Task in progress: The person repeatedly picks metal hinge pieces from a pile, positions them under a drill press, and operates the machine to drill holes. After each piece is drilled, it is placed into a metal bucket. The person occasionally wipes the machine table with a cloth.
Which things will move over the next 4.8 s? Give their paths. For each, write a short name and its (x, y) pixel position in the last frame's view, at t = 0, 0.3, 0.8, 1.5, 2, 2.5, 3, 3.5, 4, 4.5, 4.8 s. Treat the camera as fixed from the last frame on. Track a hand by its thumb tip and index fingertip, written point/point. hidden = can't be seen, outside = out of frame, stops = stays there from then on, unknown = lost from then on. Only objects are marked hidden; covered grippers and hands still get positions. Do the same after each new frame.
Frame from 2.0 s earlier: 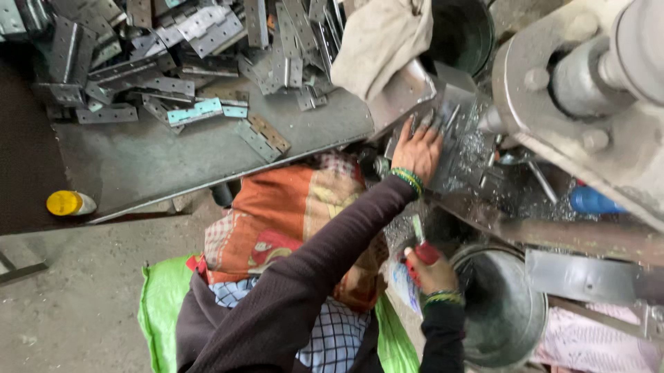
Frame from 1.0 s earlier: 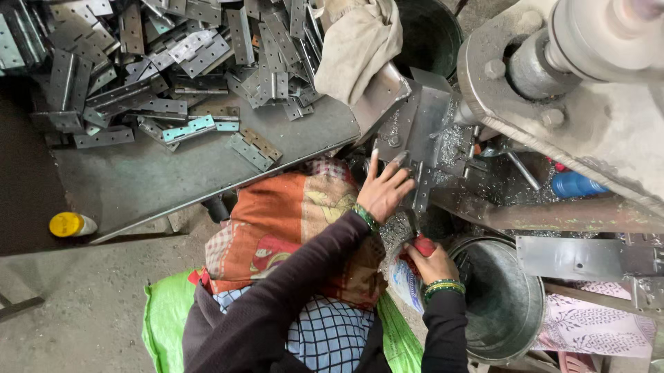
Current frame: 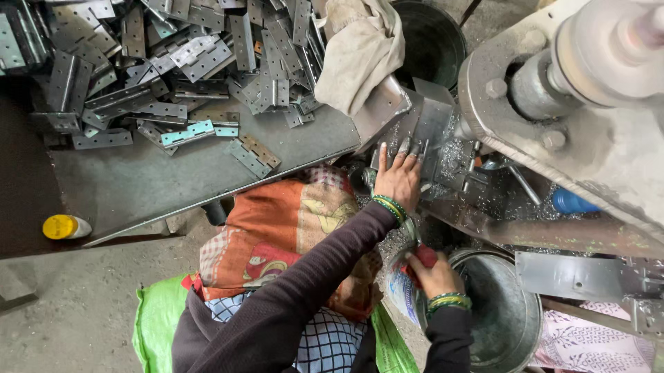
grey steel hinge: (423, 157) (420, 156) (425, 147) (427, 136) (431, 130) hidden hidden hidden hidden hidden hidden
rust-tinted steel hinge: (254, 154) (254, 154) (254, 154) (254, 154) (254, 154) (254, 154) (254, 155) (257, 144) (260, 148) (259, 151) (258, 140)
left hand: (409, 183)/(417, 154) (413, 184)/(412, 169) (410, 169)/(416, 151) (413, 172)/(419, 150) (419, 166)/(421, 148) (421, 186)/(419, 161) (260, 160)/(243, 137) (258, 152)/(251, 135) (268, 160)/(260, 133) (257, 166)/(252, 140) (254, 159)/(257, 139)
right hand: (410, 259)/(428, 263) (392, 255)/(403, 254) (392, 258)/(409, 256) (396, 257)/(407, 259) (391, 258)/(405, 258) (399, 261)/(419, 262) (396, 258)/(410, 267) stops

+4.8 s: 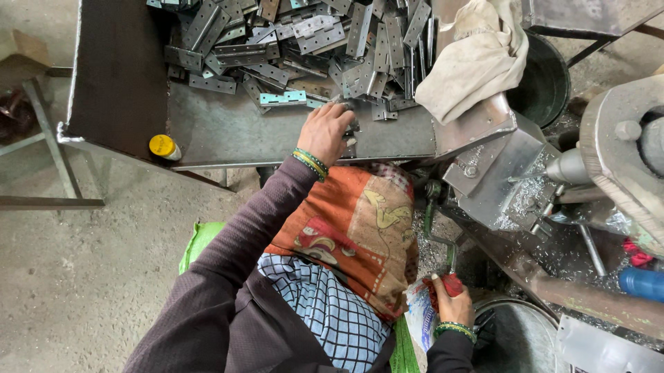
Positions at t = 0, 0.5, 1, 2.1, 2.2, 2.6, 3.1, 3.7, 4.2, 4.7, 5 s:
rust-tinted steel hinge: (349, 120) (364, 141) (364, 131) (496, 186) (497, 185) (498, 184) (503, 178) (510, 167) (516, 160) (517, 160) (486, 208)
left hand: (338, 137)/(349, 119) (364, 146)/(369, 137) (371, 134)/(368, 120) (483, 201)/(490, 182) (482, 204)/(490, 185) (477, 204)/(489, 184) (485, 198)/(498, 178) (487, 188)/(500, 168) (493, 179)/(502, 166) (510, 183)/(512, 155) (457, 228)/(479, 203)
right hand: (435, 275)/(446, 286) (433, 278)/(448, 284) (433, 278)/(448, 284) (434, 277)/(449, 282) (432, 278)/(448, 282) (439, 277)/(451, 284) (445, 281)/(452, 290) (444, 281)/(455, 287) (448, 285)/(450, 299) (444, 281)/(455, 290) (445, 275)/(461, 290)

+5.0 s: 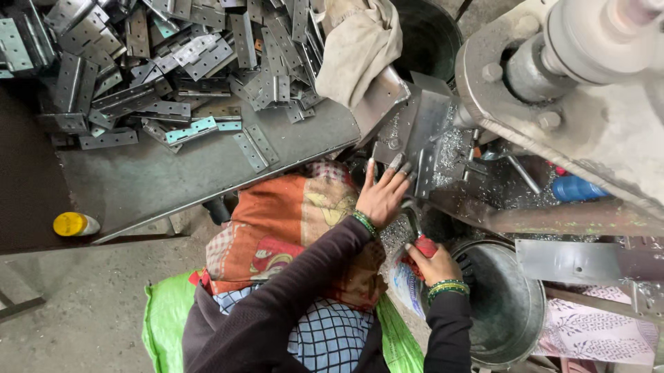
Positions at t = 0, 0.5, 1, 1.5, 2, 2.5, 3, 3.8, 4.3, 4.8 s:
rust-tinted steel hinge: (419, 173) (438, 158) (422, 152) (421, 146) (424, 137) (429, 129) (432, 117) hidden hidden hidden
left hand: (401, 200)/(412, 171) (429, 178)/(434, 154) (414, 179)/(416, 152) (411, 169)/(416, 145) (411, 165)/(415, 147) (415, 163)/(418, 145) (423, 153)/(424, 136) (345, 170)/(350, 152) (269, 149)/(254, 128) (259, 157)/(248, 146)
right hand: (406, 246)/(426, 253) (406, 249)/(426, 248) (415, 244)/(435, 250) (404, 248)/(416, 251) (397, 246)/(408, 244) (394, 248)/(405, 248) (394, 249)/(409, 248) (403, 250)/(417, 258) (400, 249)/(415, 255) (400, 251)/(410, 255)

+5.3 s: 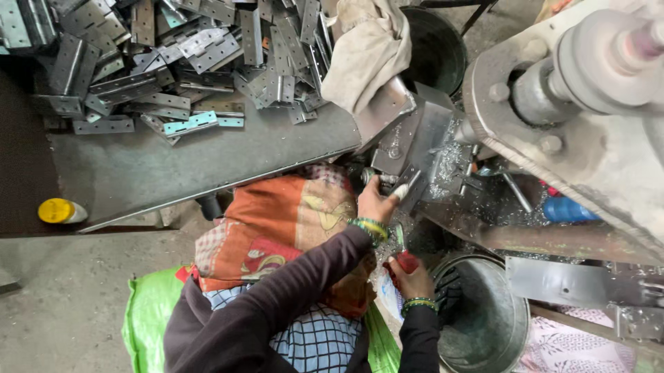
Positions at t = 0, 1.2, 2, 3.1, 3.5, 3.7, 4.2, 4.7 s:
grey steel hinge: (410, 190) (420, 157) (426, 144) (432, 133) (417, 187) (420, 195) (419, 174) (423, 159)
left hand: (402, 193)/(390, 182) (412, 181)/(418, 158) (413, 170)/(419, 152) (416, 146)/(426, 127) (406, 207)/(411, 186) (404, 196)/(422, 192) (421, 200)/(422, 178) (406, 179)/(417, 154)

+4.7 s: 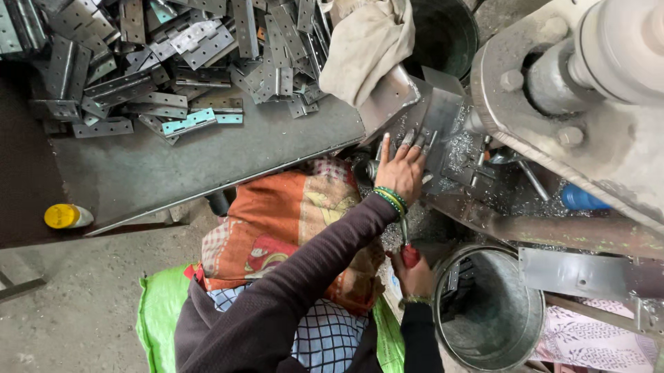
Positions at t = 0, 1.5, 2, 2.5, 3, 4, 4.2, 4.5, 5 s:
grey steel hinge: (430, 150) (438, 124) (438, 119) hidden hidden hidden hidden hidden hidden
shiny bluish steel hinge: (189, 122) (189, 122) (189, 122) (189, 122) (190, 119) (224, 138) (223, 144) (225, 141) (222, 138)
steel hinge with brownish leaf: (222, 110) (222, 110) (222, 110) (222, 110) (222, 110) (251, 124) stops
left hand: (412, 172)/(424, 145) (419, 160)/(424, 142) (421, 162)/(424, 151) (379, 185)/(390, 173) (198, 139)/(176, 113) (238, 141)/(237, 131) (241, 151)/(236, 137) (240, 148)/(233, 133) (238, 145)/(234, 133)

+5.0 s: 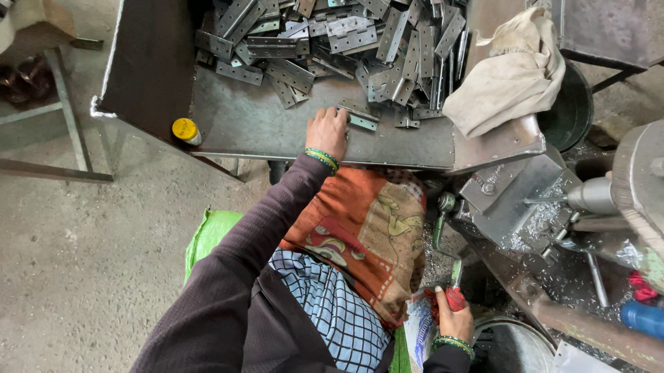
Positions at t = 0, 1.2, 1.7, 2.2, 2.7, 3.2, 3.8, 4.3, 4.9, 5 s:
shiny bluish steel hinge: (333, 119) (383, 142) (504, 217) (514, 205) (514, 206) (517, 200) (527, 192) (531, 186) (535, 184) (529, 192)
left hand: (342, 130)/(345, 119) (371, 141)/(383, 139) (466, 221)/(487, 224) (490, 224)/(506, 201) (493, 222)/(507, 202) (493, 222)/(502, 206) (501, 211)/(515, 194) (506, 201)/(523, 186) (521, 199)/(531, 179) (519, 224)/(518, 190)
right hand: (439, 289)/(450, 300) (433, 289)/(447, 297) (434, 290)/(448, 293) (446, 293)/(454, 299) (454, 295)/(464, 306) (449, 298)/(458, 305) (449, 297)/(458, 308) (445, 292)/(454, 301) (444, 297)/(453, 303) (450, 292)/(455, 301)

